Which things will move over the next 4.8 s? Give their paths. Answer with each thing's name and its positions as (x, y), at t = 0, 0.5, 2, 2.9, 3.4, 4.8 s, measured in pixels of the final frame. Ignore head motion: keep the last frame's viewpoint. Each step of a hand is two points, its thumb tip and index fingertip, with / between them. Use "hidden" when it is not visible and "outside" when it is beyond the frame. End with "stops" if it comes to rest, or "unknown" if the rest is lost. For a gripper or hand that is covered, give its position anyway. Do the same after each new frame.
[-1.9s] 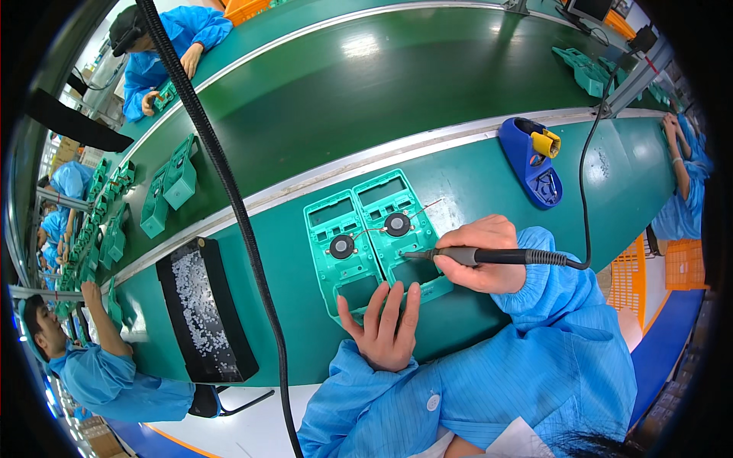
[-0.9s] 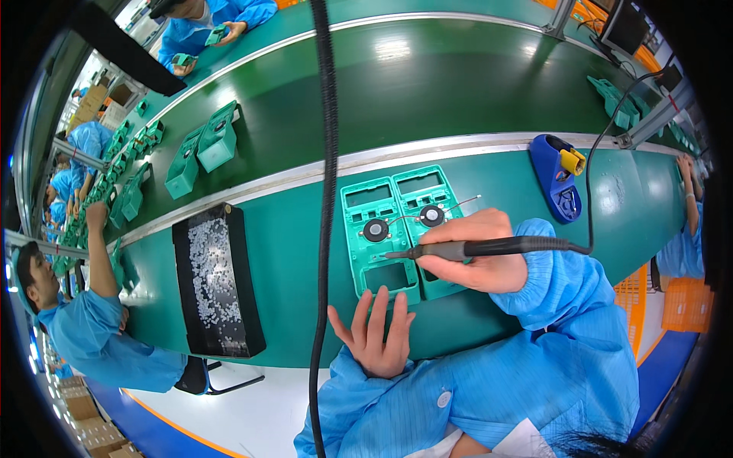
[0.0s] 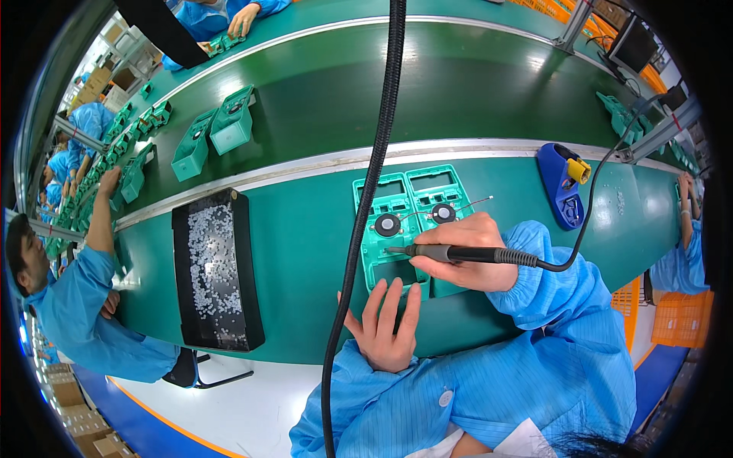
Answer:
black soldering iron: (460, 253) (471, 254) (458, 267) (568, 217) (593, 207) (550, 197)
green plastic housing with speaker: (388, 235) (388, 235) (388, 235) (391, 225) (397, 78) (415, 50)
green plastic housing with speaker: (444, 221) (444, 221) (444, 221) (453, 223) (449, 81) (472, 64)
green plastic housing with speaker: (192, 147) (192, 147) (192, 147) (192, 147) (192, 147) (210, 123)
right hand: (419, 262)/(424, 248) (425, 261)/(431, 248) (415, 276)/(419, 257) (558, 228)/(560, 193) (592, 209)/(591, 181) (553, 207)/(557, 183)

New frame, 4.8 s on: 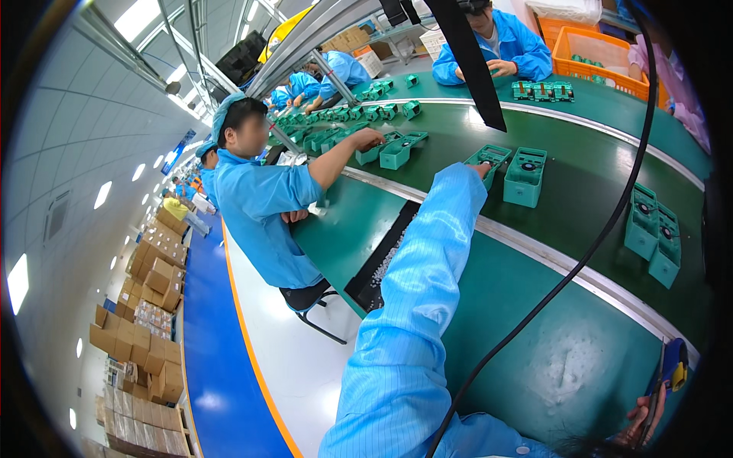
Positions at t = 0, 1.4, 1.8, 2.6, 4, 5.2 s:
black soldering iron: (655, 395) (650, 398) (653, 396) (647, 395) (642, 404) (640, 407)
green plastic housing with speaker: (489, 161) (522, 182) (554, 243) (552, 333) (551, 354) (551, 354)
green plastic housing with speaker: (526, 176) (556, 197) (593, 273) (584, 364) (584, 378) (584, 378)
left hand: (495, 197)/(497, 170) (538, 222)/(539, 201) (544, 306)/(555, 293) (540, 395)/(541, 391) (359, 395)/(349, 386) outside

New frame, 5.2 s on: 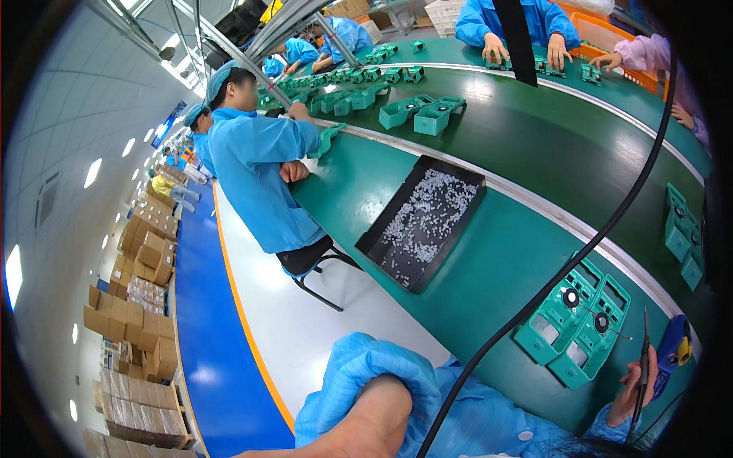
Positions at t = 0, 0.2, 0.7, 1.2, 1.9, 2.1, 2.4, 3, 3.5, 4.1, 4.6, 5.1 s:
black soldering iron: (644, 366) (643, 367) (644, 366) (643, 367) (630, 377) (637, 380) (626, 391) (617, 386) (618, 385) (616, 385) (615, 396) (610, 393)
left hand: outside outside outside (491, 371)/(508, 338) (512, 357)/(543, 335) (533, 372)/(565, 352) (544, 368)/(562, 349) (547, 370)/(559, 353) (547, 371)/(559, 352) stops
right hand: (641, 364)/(654, 347) (639, 366)/(653, 347) (640, 365)/(653, 347) (639, 367)/(653, 350) (617, 366)/(639, 350) (619, 370)/(646, 349) (605, 372)/(618, 361) (601, 360)/(610, 357) (603, 359)/(610, 355) (603, 359)/(610, 357) (602, 368)/(611, 363) (595, 367)/(607, 362)

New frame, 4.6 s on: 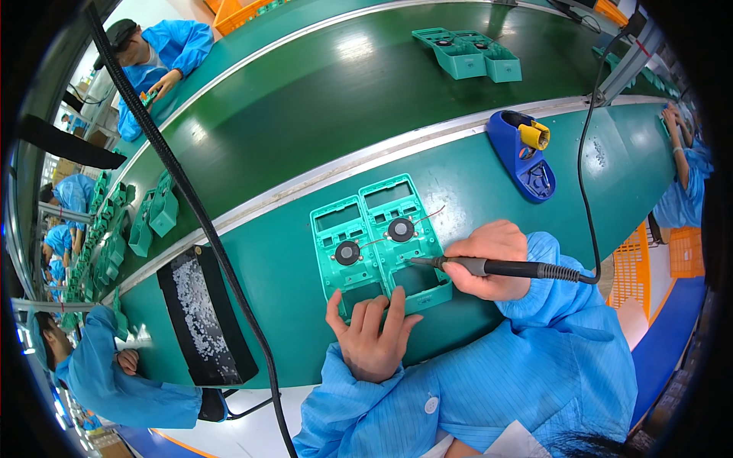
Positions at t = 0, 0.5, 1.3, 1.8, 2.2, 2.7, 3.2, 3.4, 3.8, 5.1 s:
black soldering iron: (495, 268) (486, 271) (489, 269) (458, 262) (424, 277) (418, 278) (417, 281) (422, 278) (424, 287) (425, 287)
left hand: (413, 315)/(397, 292) (412, 315)/(397, 292) (412, 314)/(399, 291) (403, 326)/(383, 311) (394, 322)/(383, 306) unknown
right hand: (448, 267)/(451, 255) (441, 272)/(445, 259) (442, 270)/(447, 258) (404, 283)/(405, 266) (378, 293)/(382, 277) (376, 298)/(379, 278) (376, 297)/(379, 280) (379, 297)/(381, 282) (379, 305)/(384, 286) (380, 305)/(382, 286)

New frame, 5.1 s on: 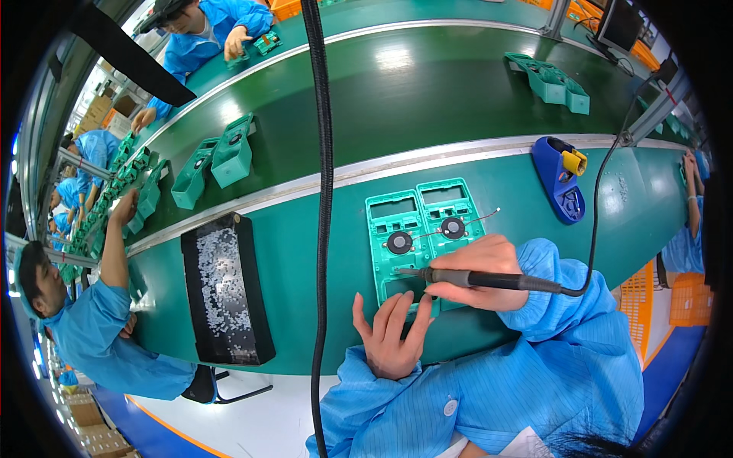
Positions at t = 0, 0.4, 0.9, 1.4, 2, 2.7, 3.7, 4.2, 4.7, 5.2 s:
black soldering iron: (479, 279) (532, 235) (578, 221) (594, 217) (559, 210) (551, 200) (545, 202) (547, 200) (555, 242) (529, 265)
green plastic housing with speaker: (400, 251) (400, 251) (405, 226) (389, 77) (407, 69) stops
green plastic housing with speaker: (454, 236) (454, 236) (467, 226) (442, 75) (456, 61) stops
green plastic housing with speaker: (192, 174) (192, 174) (192, 174) (192, 174) (175, 180) (191, 160) (254, 161) (351, 262) (382, 254) (390, 250)
green plastic housing with speaker: (233, 152) (233, 152) (233, 152) (233, 152) (233, 152) (223, 149) (305, 139) (417, 254) (445, 241) (452, 238)
left hand: (428, 319)/(424, 299) (446, 318)/(435, 289) (442, 287)/(439, 267) (425, 126)/(417, 95) (240, 162)/(221, 143) (222, 183)/(223, 159) (311, 184)/(305, 160) (401, 300)/(399, 292) (436, 318)/(430, 289) (444, 315)/(448, 298)
right hand: (433, 293)/(438, 275) (497, 250)/(504, 216) (561, 220)/(563, 192) (587, 213)/(585, 184) (558, 216)/(560, 188) (547, 206)/(550, 181) (540, 206)/(543, 179) (542, 200)/(543, 176) (525, 257)/(534, 210) (486, 262)/(490, 252)

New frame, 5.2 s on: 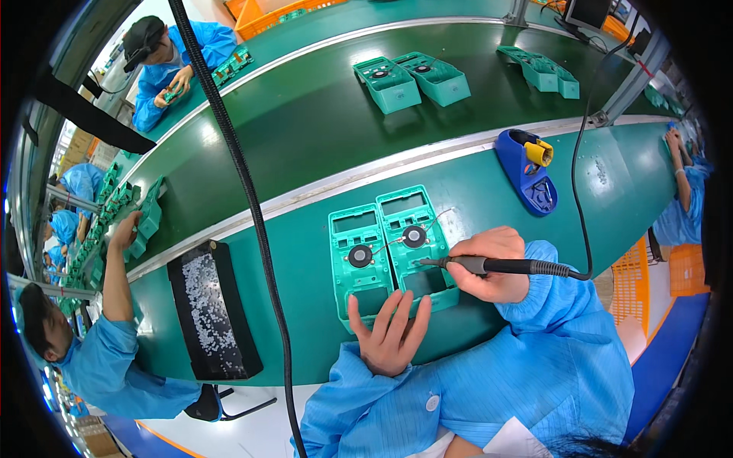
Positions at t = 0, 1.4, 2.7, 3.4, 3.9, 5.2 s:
black soldering iron: (495, 266) hidden (488, 274) (487, 279) (513, 253) (429, 279)

